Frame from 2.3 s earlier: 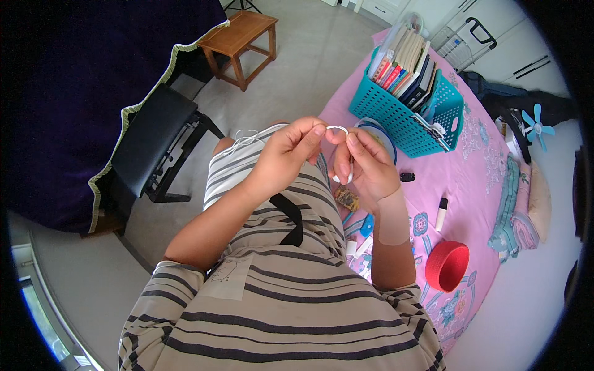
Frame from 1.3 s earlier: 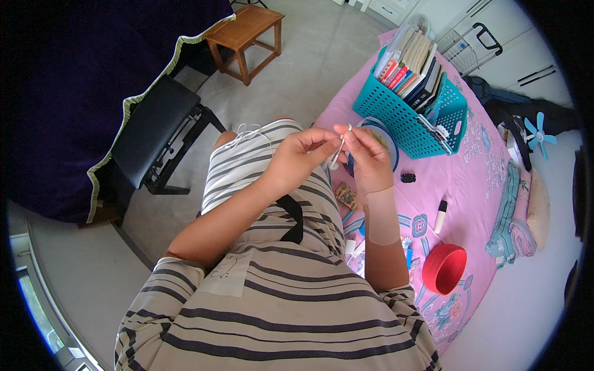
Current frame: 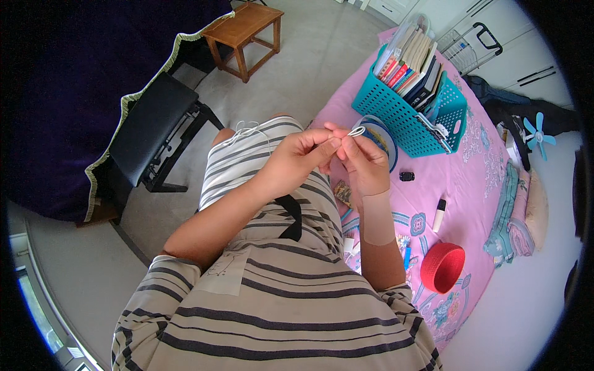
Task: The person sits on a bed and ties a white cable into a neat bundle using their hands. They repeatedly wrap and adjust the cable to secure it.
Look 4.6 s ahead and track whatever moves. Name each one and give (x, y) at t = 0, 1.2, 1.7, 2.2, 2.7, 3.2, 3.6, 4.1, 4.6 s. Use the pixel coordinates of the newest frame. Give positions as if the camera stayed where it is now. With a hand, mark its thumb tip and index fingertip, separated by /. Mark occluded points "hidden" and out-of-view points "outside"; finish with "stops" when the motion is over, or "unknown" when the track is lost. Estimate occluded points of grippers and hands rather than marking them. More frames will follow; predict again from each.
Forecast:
white wired earphones: (352, 134) (327, 156) (325, 158) (323, 159) (348, 136) (351, 140) (364, 122) (334, 145) (329, 139)
left hand: (335, 138)/(342, 155) (321, 154)/(320, 144) (319, 150)/(318, 140) (316, 161)/(332, 148) (321, 153)/(317, 152) (338, 160)/(338, 155) (323, 154)/(322, 143) (329, 143)/(337, 138) (327, 129)/(331, 128)
right hand: (347, 139)/(336, 129) (329, 157)/(320, 160) (328, 156)/(316, 156) (327, 154)/(311, 157) (355, 128)/(339, 132) (364, 128)/(349, 129) (364, 129)/(350, 136) (337, 150)/(322, 161) (335, 145)/(322, 160)

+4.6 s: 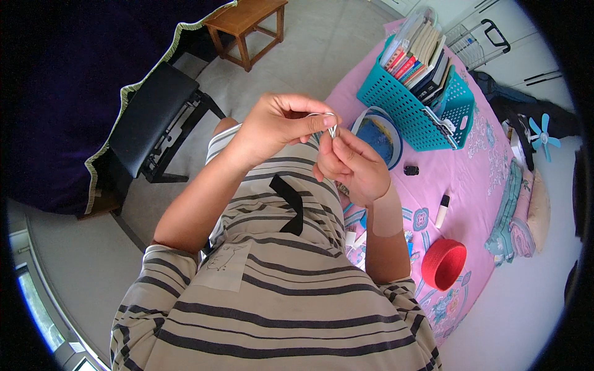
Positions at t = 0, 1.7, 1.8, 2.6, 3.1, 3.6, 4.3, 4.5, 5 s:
white wired earphones: (333, 131) (341, 120) (341, 120) (328, 120) (375, 130) (383, 129) (333, 127) (328, 132) (363, 117)
left hand: (331, 120)/(335, 119) (331, 127)/(337, 118) (331, 127)/(338, 118) (326, 127)/(331, 131) (328, 136)/(331, 153) (316, 156)/(311, 172) (310, 123)/(313, 117) (313, 121)/(317, 116) (312, 123)/(319, 116)
right hand: (340, 138)/(326, 152) (339, 129)/(334, 127) (339, 129)/(334, 126) (330, 138)/(310, 141) (387, 117)/(374, 125) (399, 118)/(388, 120) (336, 135)/(319, 136) (328, 141)/(308, 142) (364, 125)/(345, 132)

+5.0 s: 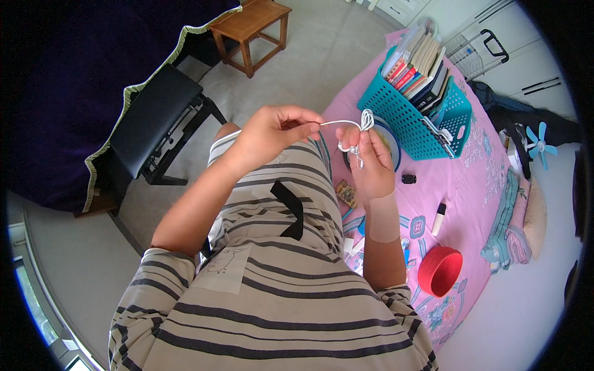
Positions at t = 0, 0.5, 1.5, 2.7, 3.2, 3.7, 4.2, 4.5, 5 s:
white wired earphones: (365, 126) (353, 125) (389, 121) (445, 147) (392, 133) (319, 141) (333, 136) (350, 135) (362, 133)
left hand: (316, 130)/(322, 124) (333, 133)/(336, 128) (336, 134)/(349, 141) (286, 116)/(293, 121) (291, 121)/(297, 130) (299, 128)/(303, 132) (302, 141)/(312, 135) (298, 146)/(312, 136) (292, 127)/(297, 126)
right hand: (366, 133)/(347, 140) (348, 133)/(340, 132) (389, 128)/(374, 139) (475, 140)/(472, 146) (392, 140)/(383, 147) (322, 145)/(309, 156) (337, 140)/(322, 151) (354, 137)/(341, 147) (367, 140)/(358, 145)

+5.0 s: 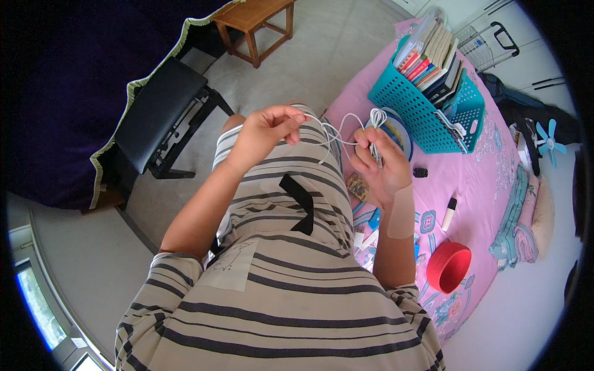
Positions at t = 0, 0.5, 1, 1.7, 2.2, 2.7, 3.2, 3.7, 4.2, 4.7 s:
white wired earphones: (375, 127) (377, 134) (393, 132) (370, 127) (347, 136) (341, 139) (383, 124) (350, 128) (347, 141) (348, 143)
left hand: (301, 120)/(306, 119) (242, 96)/(244, 107) (276, 126)/(279, 99) (331, 149)/(331, 142) (339, 134)/(338, 128) (337, 137)/(331, 131) (332, 143)/(336, 137) (342, 138)/(342, 135) (345, 140)/(347, 139) (346, 133)/(351, 135)
right hand: (381, 134)/(371, 140) (383, 143)/(373, 147) (398, 133)/(382, 141) (368, 140)/(353, 143) (349, 144)/(336, 150) (343, 148)/(327, 158) (383, 129)/(370, 143) (351, 136)/(342, 141) (347, 144)/(333, 145) (360, 141)/(327, 147)

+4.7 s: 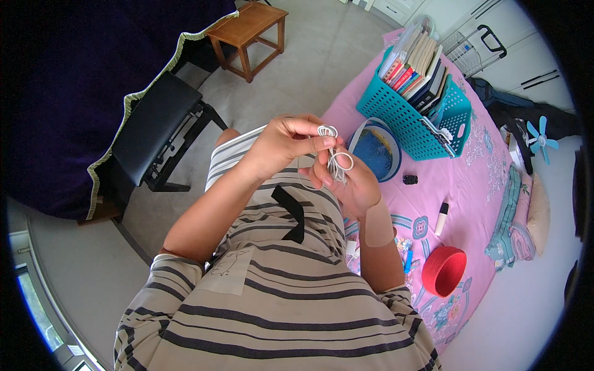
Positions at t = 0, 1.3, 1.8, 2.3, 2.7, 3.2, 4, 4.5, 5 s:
white wired earphones: (332, 152) (341, 128) (347, 125) (342, 125) (379, 125) (349, 129) (349, 133) (348, 124) (342, 127)
left hand: (331, 143)/(336, 145) (347, 114)/(351, 107) (352, 107)/(355, 113) (342, 111)/(350, 111) (339, 162)/(345, 171) (317, 138)/(322, 133) (314, 121)/(318, 117) (332, 131)/(336, 126) (332, 133)/(332, 129)
right hand: (344, 150)/(314, 157) (352, 123)/(328, 122) (352, 120)/(339, 133) (348, 121)/(342, 150) (392, 113)/(376, 130) (348, 136)/(337, 153) (357, 140)/(344, 164) (345, 132)/(332, 134) (341, 134)/(327, 129)

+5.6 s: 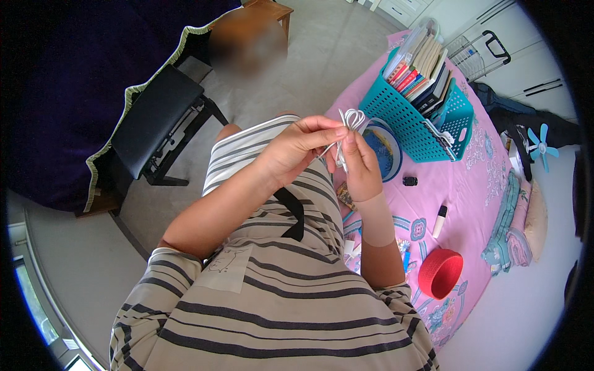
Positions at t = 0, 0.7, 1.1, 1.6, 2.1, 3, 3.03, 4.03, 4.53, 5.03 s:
white wired earphones: (348, 130) (341, 125) (378, 122) (365, 122) (336, 141) (333, 155) (333, 155) (318, 169) (314, 158) (306, 173)
left hand: (336, 128)/(341, 131) (341, 130)/(349, 139) (346, 137)/(348, 134) (323, 153)/(322, 144) (319, 125)/(320, 118) (317, 134)/(321, 130) (317, 134)/(320, 130) (308, 181)/(300, 167) (308, 164)/(307, 156) (308, 113)/(312, 111)
right hand: (350, 134)/(330, 143) (340, 141)/(321, 148) (375, 125)/(363, 146) (363, 128)/(351, 142) (340, 147)/(320, 157) (338, 150)/(342, 180) (338, 149)/(342, 180) (319, 179)/(318, 190) (323, 174)/(323, 184) (317, 182)/(318, 202)

